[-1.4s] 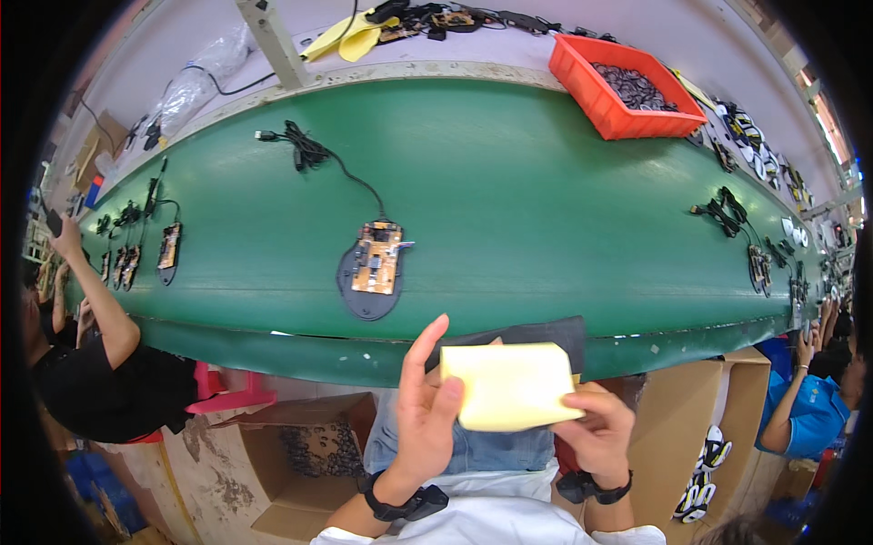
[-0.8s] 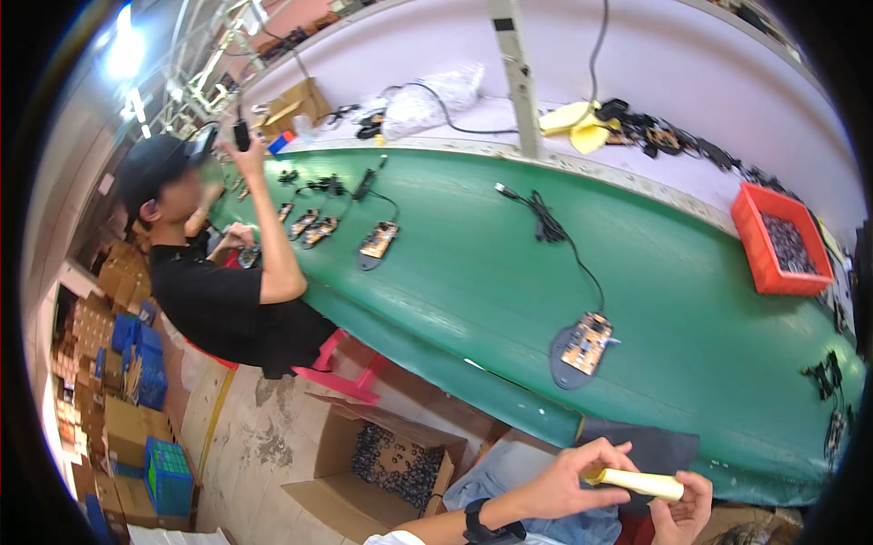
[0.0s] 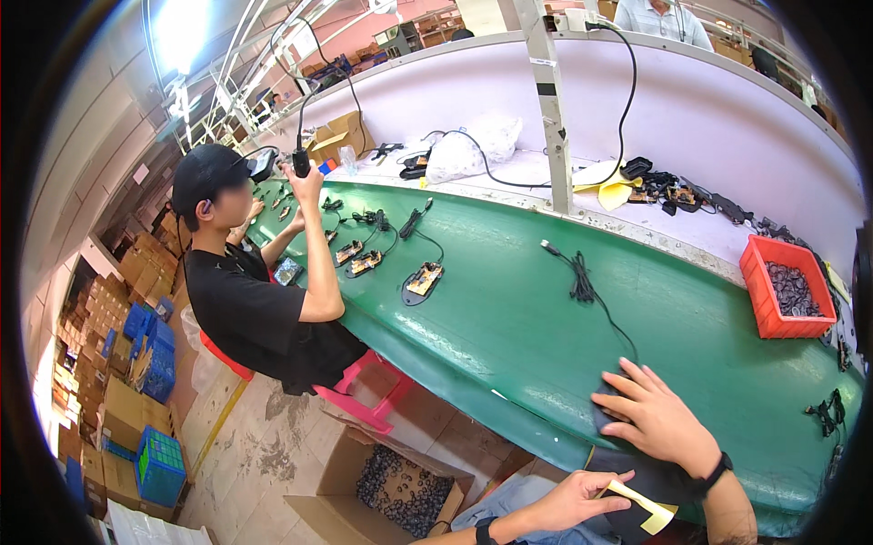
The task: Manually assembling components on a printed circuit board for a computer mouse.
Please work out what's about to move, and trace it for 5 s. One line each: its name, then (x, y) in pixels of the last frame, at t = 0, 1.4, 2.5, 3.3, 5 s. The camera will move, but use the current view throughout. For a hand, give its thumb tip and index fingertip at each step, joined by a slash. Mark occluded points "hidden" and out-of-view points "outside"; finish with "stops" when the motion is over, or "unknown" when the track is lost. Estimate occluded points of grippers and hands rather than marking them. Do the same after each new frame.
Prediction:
yellow sheet of black adhesive pads: (641, 504) (613, 480) (613, 523) (621, 520) (614, 520)
wired mouse base with circuit board: (610, 406) (707, 426) (707, 426) (707, 426) (730, 427)
small black adhesive pad: hidden hidden (731, 403) (728, 402) (737, 423)
left hand: (624, 504)/(622, 499) (610, 482)/(611, 473) (597, 509)/(603, 504) (609, 509)/(605, 506) (595, 507)/(605, 498)
right hand: (607, 433)/(601, 401) (635, 506)/(643, 493) (712, 445)/(733, 427) (719, 449)/(742, 438) (693, 486)/(714, 462)

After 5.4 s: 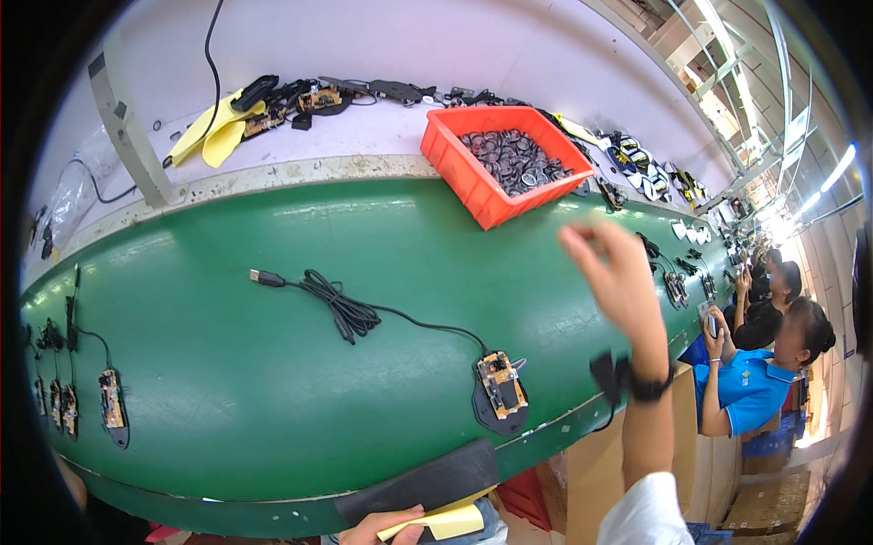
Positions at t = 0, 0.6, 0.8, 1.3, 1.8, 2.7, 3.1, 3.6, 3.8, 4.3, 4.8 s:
yellow sheet of black adhesive pads: (439, 525) (442, 518) (442, 518) (442, 509) (444, 520) (443, 515) (442, 515) (443, 515) (442, 521) (451, 524) (461, 532)
red plastic bin of scroll wheels: (506, 163) (513, 161) (512, 160) (397, 164) (347, 163) (345, 160) (355, 133) (359, 134) (360, 144) stops
left hand: (409, 526)/(415, 517) (420, 517)/(419, 505) (421, 517)/(419, 504) (406, 505)/(417, 506) (425, 518)/(421, 507) (420, 513)/(416, 502) (419, 516)/(416, 503) (423, 515)/(420, 504) (416, 519)/(416, 507) (421, 521)/(420, 509) (440, 535)/(437, 523)
right hand: (565, 240)/(564, 231) (511, 178)/(519, 171) (498, 171)/(505, 168) (302, 181)/(305, 166) (367, 180)/(371, 156) (319, 188)/(344, 185) (308, 141)/(346, 144) (335, 124)/(360, 131) (343, 178)/(377, 188) (420, 419)/(397, 384) (453, 489)/(438, 455)

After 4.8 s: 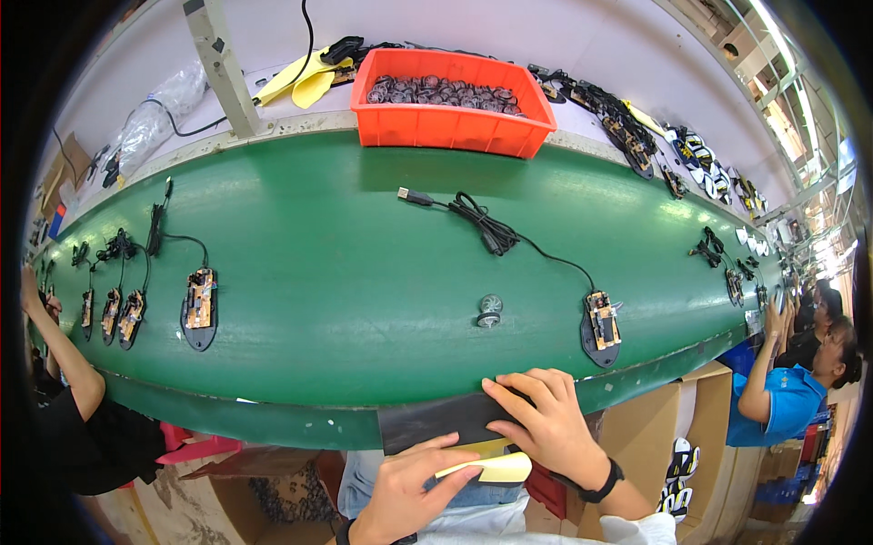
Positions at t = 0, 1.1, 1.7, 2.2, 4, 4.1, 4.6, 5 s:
yellow sheet of black adhesive pads: (494, 467) (494, 481) (490, 483) (480, 497) (496, 487) (499, 486) (478, 475) (494, 468)
wired mouse base with circuit board: (600, 327) (600, 327) (600, 327) (600, 327) (623, 304) (625, 312) stops
wired mouse base with circuit board: (199, 308) (199, 308) (199, 308) (199, 308) (199, 308) (199, 308) (199, 308) (246, 318)
gray mouse scroll wheel: (488, 320) (521, 425) (503, 415) (467, 428) (627, 290) stops
left hand: (474, 467)/(473, 455) (479, 476)/(475, 471) (475, 481)/(472, 476) (465, 494)/(462, 488) (480, 485)/(475, 482) (486, 482)/(483, 474) (482, 460)/(487, 421) (474, 463)/(488, 457)
right hand: (494, 428)/(487, 388) (528, 420)/(509, 391) (512, 429)/(502, 394) (477, 442)/(476, 408) (608, 366)/(620, 326) (608, 361)/(619, 320) (305, 456)/(280, 366) (316, 419)/(290, 348)

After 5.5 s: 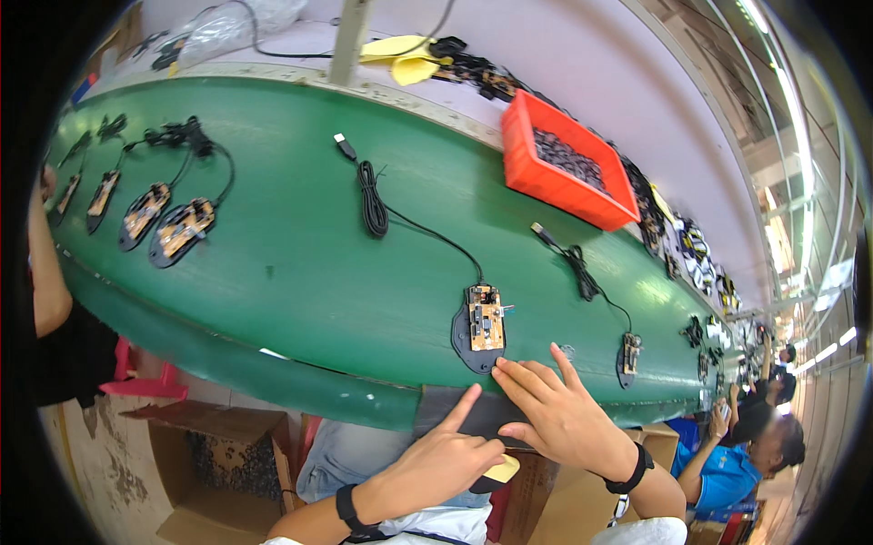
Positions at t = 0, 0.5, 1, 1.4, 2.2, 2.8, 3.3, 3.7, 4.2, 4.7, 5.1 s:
yellow sheet of black adhesive pads: (501, 470) (499, 472) (493, 477) (490, 482) (475, 483) (484, 488) (483, 487) (487, 473) (501, 436) (487, 411) (482, 420)
wired mouse base with circuit board: (479, 327) (583, 354) stops
gray mouse scroll wheel: (566, 352) (569, 352) (520, 429) (487, 420) (483, 431) (539, 321) hidden hidden hidden hidden (596, 333)
left hand: (497, 462)/(488, 460) (491, 466)/(480, 465) (479, 474)/(466, 471) (477, 479)/(465, 474) (463, 483)/(453, 479) (467, 491)/(454, 486) (465, 489)/(455, 487) (487, 452)/(479, 449) (491, 419)/(487, 414) (471, 413)/(479, 401) (245, 270)/(216, 210)
right hand: (502, 430)/(505, 371) (563, 366)/(573, 341) (506, 449)/(513, 403) (486, 442)/(487, 411) (483, 454)/(485, 424) (537, 338)/(544, 307) (544, 346)/(539, 289) (550, 339)/(550, 288) (518, 450)/(528, 406) (496, 421)/(500, 409) (500, 421)/(510, 413)

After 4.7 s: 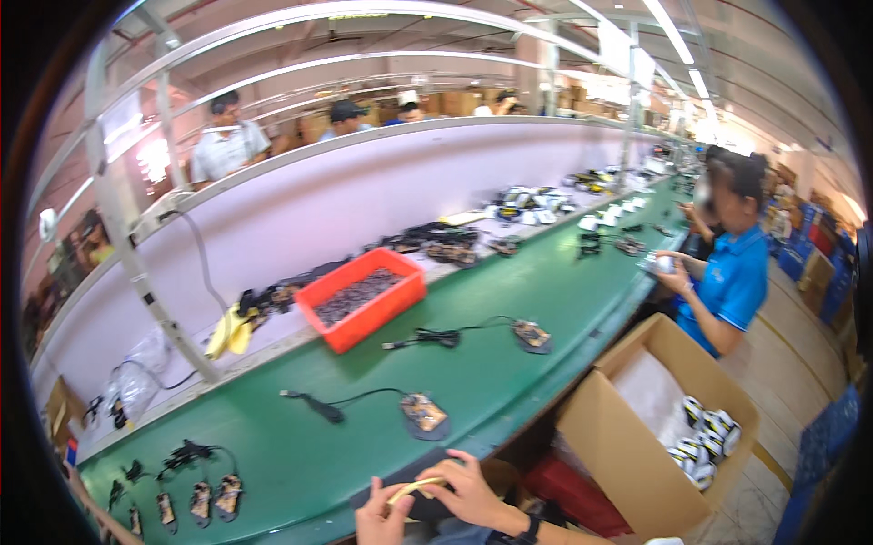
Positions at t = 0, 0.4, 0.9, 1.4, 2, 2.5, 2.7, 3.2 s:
yellow sheet of black adhesive pads: (413, 488) (423, 495) (431, 496) (421, 502) (425, 494) (416, 506) (426, 497) (431, 499)
wired mouse base with circuit board: (228, 497) (228, 497) (261, 487) (335, 471) (369, 448) stops
wired mouse base with circuit board: (201, 503) (201, 503) (234, 486) (293, 466) (322, 453) stops
small black adhesive pad: hidden hidden hidden hidden hidden (426, 499) (434, 498) (415, 446)
left hand: (401, 497)/(405, 486) (234, 505)/(200, 485) (265, 501)/(227, 483) (344, 488)/(301, 465) (416, 502)/(387, 471) (422, 508)/(415, 505) (415, 505)/(414, 503) (412, 505)/(415, 505)
right hand: (424, 489)/(422, 480) (438, 485)/(435, 476) (446, 486)/(445, 476) (435, 495)/(431, 483) (433, 493)/(428, 482) (435, 501)/(421, 485) (434, 505)/(428, 496) (417, 440)/(407, 417)

